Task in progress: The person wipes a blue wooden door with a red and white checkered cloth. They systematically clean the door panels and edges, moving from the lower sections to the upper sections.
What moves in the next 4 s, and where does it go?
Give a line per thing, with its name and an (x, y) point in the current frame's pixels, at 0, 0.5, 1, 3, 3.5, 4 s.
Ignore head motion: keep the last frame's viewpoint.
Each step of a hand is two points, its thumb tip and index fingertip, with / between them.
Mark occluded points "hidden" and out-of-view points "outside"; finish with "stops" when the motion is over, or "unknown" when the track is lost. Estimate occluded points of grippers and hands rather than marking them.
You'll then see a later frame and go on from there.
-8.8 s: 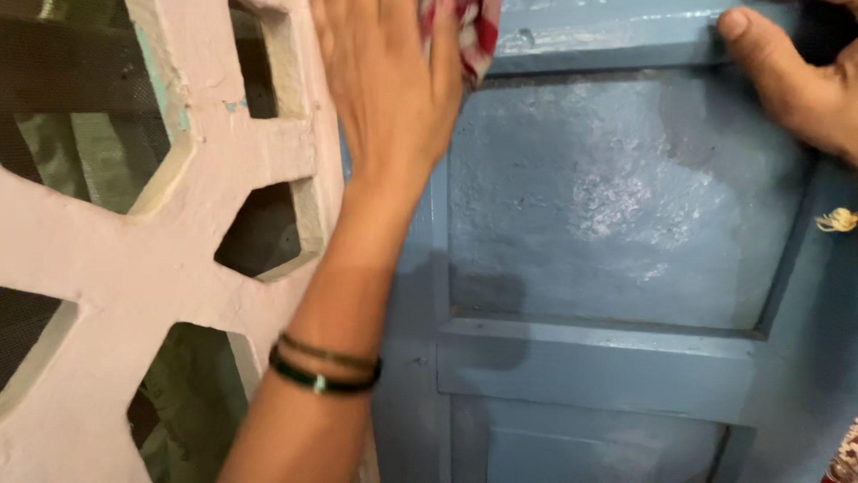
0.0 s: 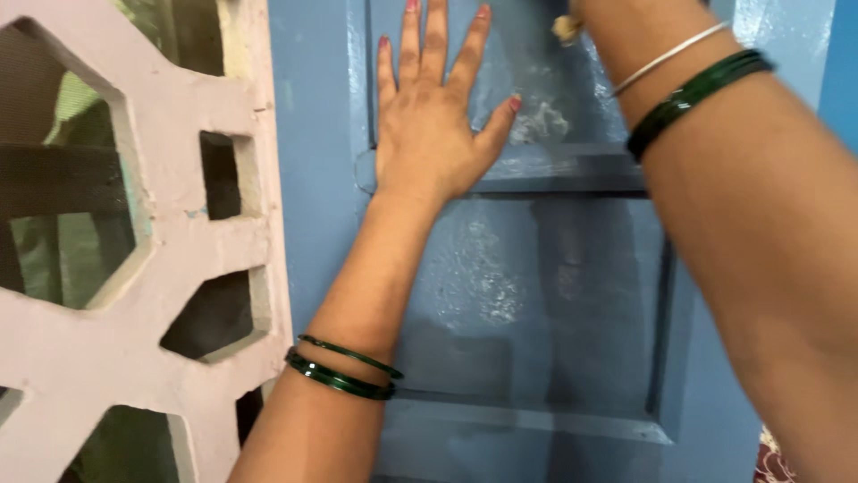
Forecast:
red and white checkered cloth: hidden hidden (643, 33) hidden hidden outside
left hand: (512, 101)/(483, 7) (445, 104)/(414, 12) (422, 112)/(400, 39) (402, 126)/(377, 72) (402, 122)/(371, 66) (379, 103)/(289, 37)

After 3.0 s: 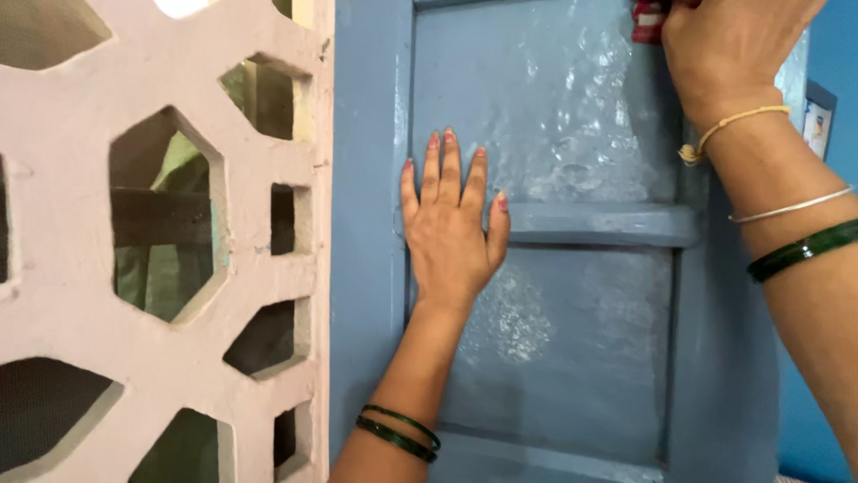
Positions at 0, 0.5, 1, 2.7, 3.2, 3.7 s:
red and white checkered cloth: hidden hidden (433, 43) (422, 86) (513, 77) (619, 68)
left hand: (498, 197)/(479, 151) (499, 194)/(475, 146) (481, 178)/(419, 126) (432, 162)/(387, 108) (433, 170)/(393, 114) (419, 179)/(386, 120)

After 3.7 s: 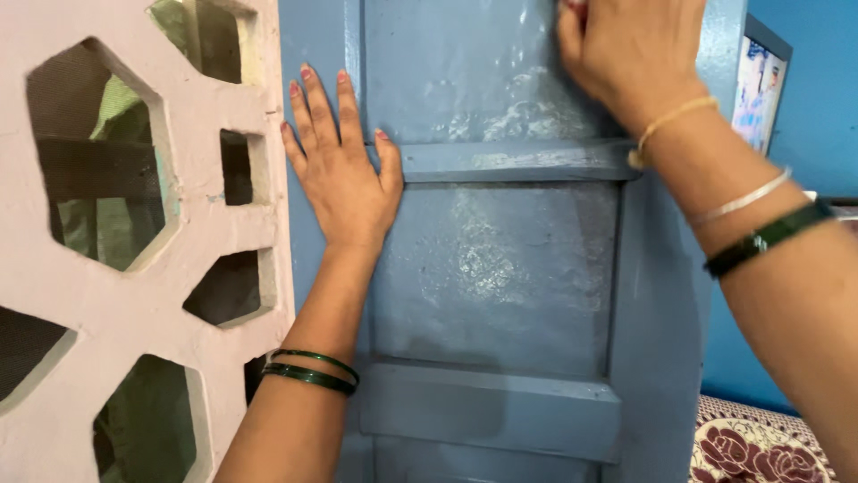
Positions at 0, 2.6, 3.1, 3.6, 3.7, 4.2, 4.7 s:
red and white checkered cloth: (574, 7) (478, 70) (423, 74) (372, 78) (362, 78) (415, 132) (527, 120)
left hand: (379, 138)/(338, 75) (380, 158)/(345, 103) (381, 162)/(344, 107) (381, 165)/(346, 115) (378, 165)/(343, 116) (377, 153)/(334, 111) (384, 163)/(354, 126)
right hand: (570, 23)/(586, 5) (480, 85)/(474, 77) unknown

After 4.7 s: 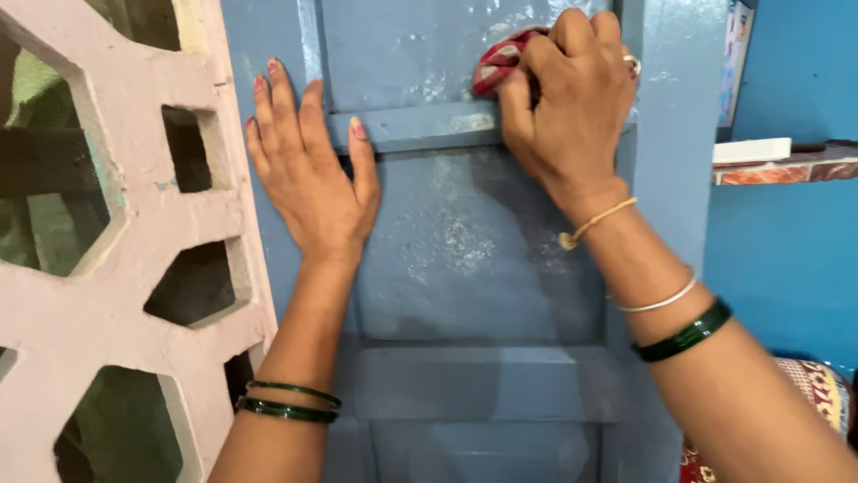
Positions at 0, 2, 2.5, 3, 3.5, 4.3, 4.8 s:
red and white checkered cloth: (512, 63) hidden (413, 161) (357, 151) (434, 104) (491, 137) (333, 92)
left hand: (355, 124)/(315, 83) (326, 136)/(287, 110) (318, 136)/(279, 116) (304, 121)/(262, 110) (263, 129)/(210, 110) (527, 149)/(471, 102) (368, 112)/(297, 55)

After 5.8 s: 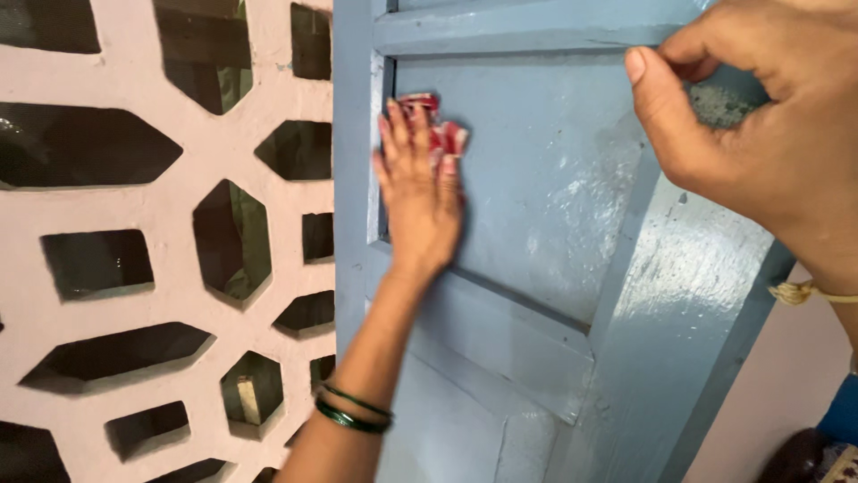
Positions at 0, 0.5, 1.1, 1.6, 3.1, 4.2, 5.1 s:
red and white checkered cloth: (432, 131) (518, 164) (562, 223) (439, 205) (542, 273) (494, 273) (411, 239)
left hand: (450, 152)/(413, 101) (535, 211)/(520, 131) (572, 278)/(565, 195) (456, 233)/(426, 169) (556, 333)/(550, 256) (486, 324)/(496, 277) (415, 259)/(399, 227)
right hand: (650, 77)/(669, 86) (655, 90)/(668, 107) (713, 80)/(710, 97) (718, 115)/(721, 113) (654, 89)/(662, 121) (699, 79)/(715, 113) (693, 96)/(713, 131)

